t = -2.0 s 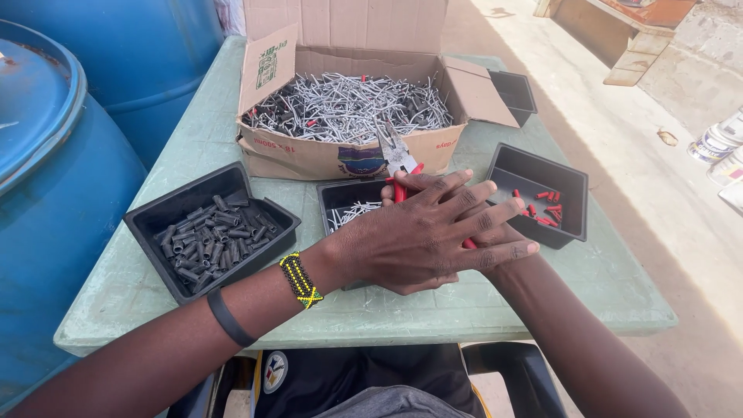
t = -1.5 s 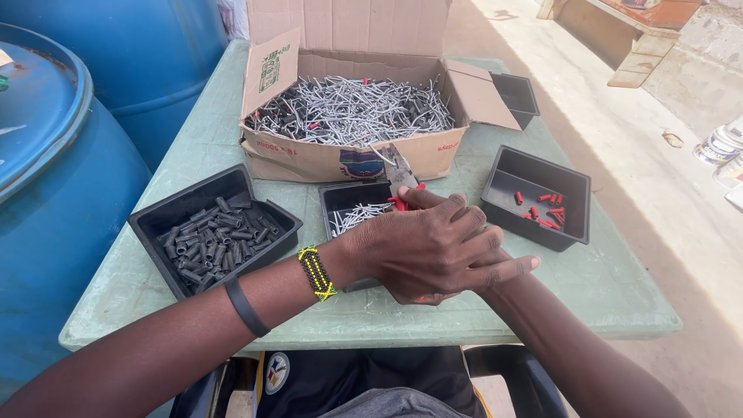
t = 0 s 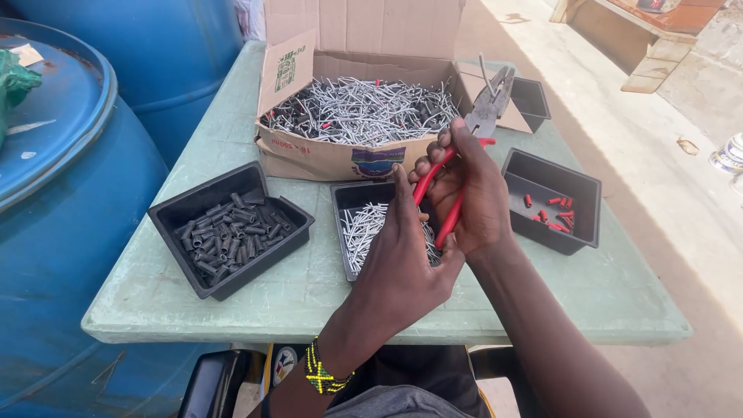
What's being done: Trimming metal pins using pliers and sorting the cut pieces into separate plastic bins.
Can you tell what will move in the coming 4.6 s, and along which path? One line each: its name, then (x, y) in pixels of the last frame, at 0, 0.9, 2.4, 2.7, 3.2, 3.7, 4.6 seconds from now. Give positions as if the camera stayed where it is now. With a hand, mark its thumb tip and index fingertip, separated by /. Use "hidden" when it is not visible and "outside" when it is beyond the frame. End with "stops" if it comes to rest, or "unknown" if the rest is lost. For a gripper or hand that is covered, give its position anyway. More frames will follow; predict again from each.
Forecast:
red-handled pliers: (467, 146) (449, 173) (426, 165) (420, 182) (426, 199) (419, 214) (435, 222)
silver metal pin: (485, 74) (488, 134) (395, 123) (380, 152) (386, 168) (376, 172) hidden
left hand: (455, 246)/(399, 170) (368, 194)/(356, 153) (385, 177)/(352, 116) (366, 164)/(363, 153) (360, 170)/(371, 173) (358, 175)/(373, 182) (354, 204)/(380, 172)
right hand: (458, 121)/(446, 146) (427, 142)/(411, 161) (389, 161)/(407, 192) (387, 189)/(391, 208) (405, 197)/(382, 215) (420, 199)/(384, 225) (438, 205)/(394, 210)

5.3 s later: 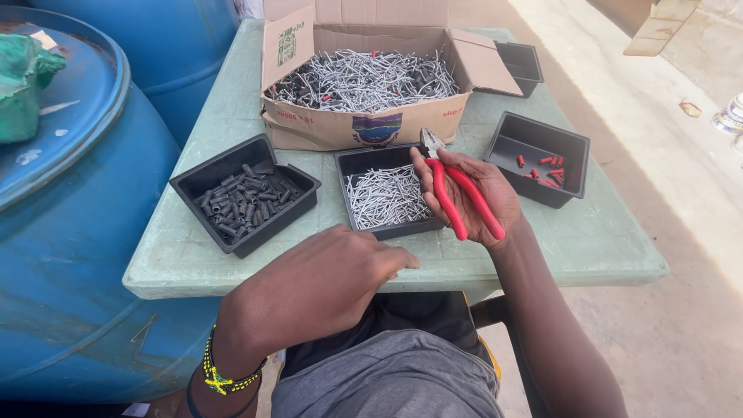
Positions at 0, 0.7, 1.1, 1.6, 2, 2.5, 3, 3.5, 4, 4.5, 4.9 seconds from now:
black plastic sleeve: hidden hidden hidden hidden hidden hidden hidden (423, 13) (238, 116) (226, 126) hidden
left hand: (360, 270)/(408, 272) (366, 198)/(366, 209) (350, 152)/(347, 163) (336, 49)/(372, 37) (367, 64)/(365, 66) (422, 60)/(424, 65) (427, 73)/(417, 70) (426, 20)/(428, 22) (238, 126)/(256, 117) (223, 138)/(236, 120) (238, 143)/(244, 109)
right hand: (442, 152)/(412, 152) (437, 155)/(411, 157) (429, 162)/(400, 163) (436, 161)/(409, 162) (432, 161)/(408, 161) (429, 162)/(409, 160) stops

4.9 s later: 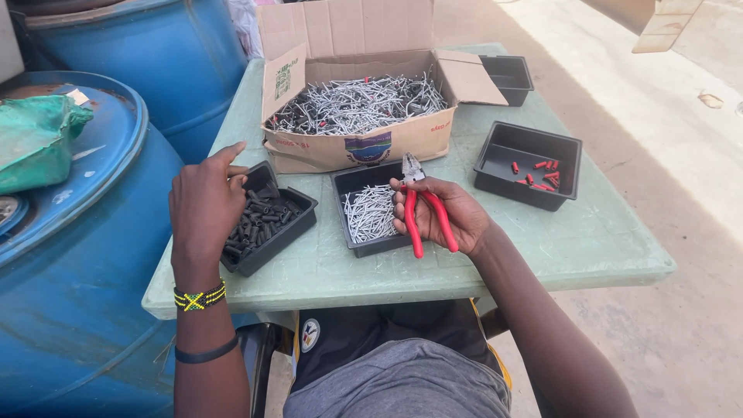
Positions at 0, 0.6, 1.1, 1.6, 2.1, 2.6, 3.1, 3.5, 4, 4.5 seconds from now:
red-handled pliers: (416, 190) (451, 168) (446, 178) stops
black plastic sleeve: hidden hidden hidden hidden hidden hidden hidden (398, 79) (313, 131) hidden
left hand: (237, 177)/(241, 147) (392, 107)/(392, 119) (414, 96)/(415, 101) (433, 103)/(425, 103) (420, 102)/(432, 98) (402, 88)/(406, 91) (407, 103)/(419, 106) (416, 82)/(420, 74) (323, 138)/(327, 126) (250, 165)/(244, 153)
right hand: (411, 185)/(392, 184) (446, 165)/(425, 163) (438, 174)/(417, 171) (441, 175)/(421, 171) stops

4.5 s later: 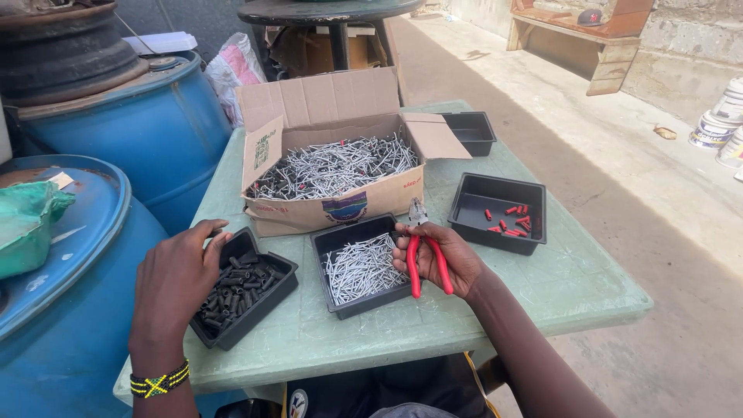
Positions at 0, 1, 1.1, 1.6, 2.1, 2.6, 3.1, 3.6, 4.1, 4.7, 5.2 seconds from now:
red-handled pliers: (419, 233) (423, 234) (422, 234) (420, 232) (420, 231) (418, 231) (420, 231) (420, 231) (414, 233) (378, 263) (378, 262)
silver metal pin: hidden hidden hidden (335, 128) (329, 169) (322, 176) (326, 191) (330, 210) (354, 214) (338, 215) (360, 217)
silver metal pin: hidden hidden hidden (341, 124) (341, 164) (339, 187) (336, 212) hidden hidden hidden hidden
left hand: (226, 238)/(221, 226) (359, 170)/(359, 166) (359, 168)/(357, 166) (328, 138)/(331, 138) (329, 170)/(332, 168) (318, 176)/(321, 171) (316, 185)/(317, 156) (326, 204)/(334, 196) (342, 219)/(354, 201) (334, 211)/(336, 212) (347, 220)/(339, 226)
right hand: (412, 229)/(397, 227) (415, 232)/(396, 226) (414, 232)/(395, 227) (412, 232)/(394, 225) (411, 231)/(393, 225) (412, 231)/(394, 225) (413, 230)/(394, 224) (413, 229)/(394, 224) (403, 234)/(380, 230) (366, 265)/(341, 268) (365, 260)/(341, 268)

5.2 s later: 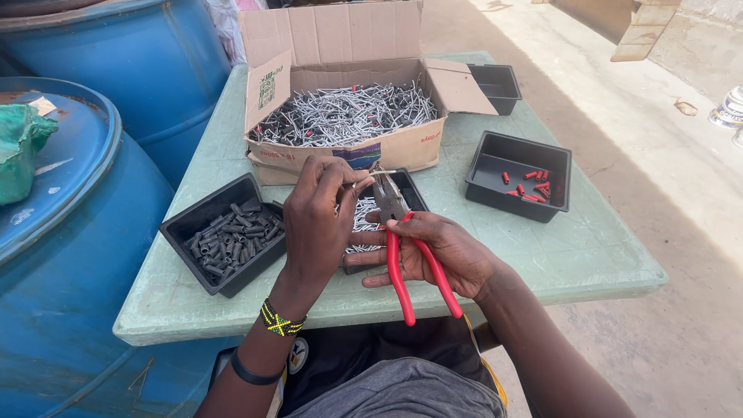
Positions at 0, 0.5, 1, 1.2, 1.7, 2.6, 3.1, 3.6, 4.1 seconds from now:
red-handled pliers: (399, 224) (399, 218) (420, 204) (410, 212) (409, 214) (407, 212) (395, 221) stops
silver metal pin: (381, 173) (369, 163) hidden hidden hidden hidden hidden hidden hidden
silver metal pin: hidden hidden hidden hidden hidden (386, 153) (369, 175) (366, 178) (372, 187)
left hand: (367, 176)/(358, 182) (349, 164)/(351, 167) (331, 206)/(343, 215) (346, 212)/(345, 218) (345, 133)/(349, 139) (364, 156)/(374, 134) (352, 183)/(366, 150) (342, 191)/(374, 146) (348, 197)/(379, 155)
right hand: (386, 221)/(358, 227) (391, 220)/(364, 215) (415, 200)/(385, 191) (405, 209)/(372, 200) (403, 209)/(369, 200) (399, 213)/(374, 203) (390, 218)/(363, 211) (388, 217)/(365, 207) (388, 219)/(369, 207)

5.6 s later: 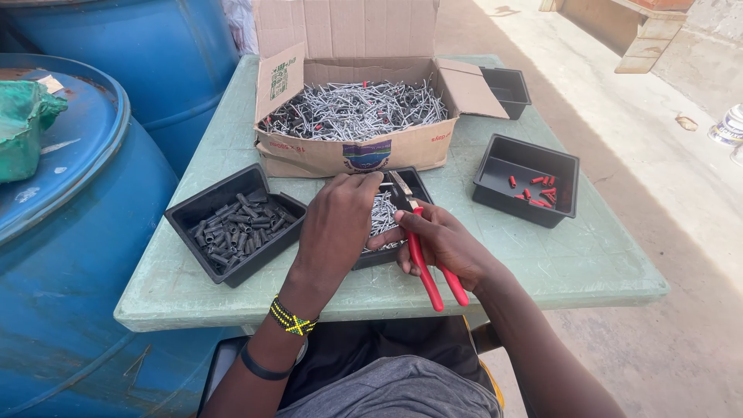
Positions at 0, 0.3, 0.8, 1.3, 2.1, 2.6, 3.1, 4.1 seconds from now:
red-handled pliers: (412, 218) (419, 215) (410, 210) (413, 208) (415, 206) (419, 210) (422, 205) (465, 194)
silver metal pin: (385, 185) (392, 176) (384, 171) (383, 167) (393, 171) (398, 176) (401, 178) hidden
left hand: (366, 195)/(379, 181) (377, 185)/(387, 171) (375, 176)/(376, 170) (373, 173)/(373, 166) (372, 184)/(381, 166) (388, 185)/(390, 180) (392, 188)/(391, 195) (369, 119)/(374, 118)
right hand: (395, 216)/(384, 213) (387, 223)/(383, 225) (388, 211)/(378, 218) (398, 214)/(387, 220) (405, 211)/(398, 228) (409, 214)/(400, 236) (411, 204)/(398, 222) (460, 200)/(451, 189)

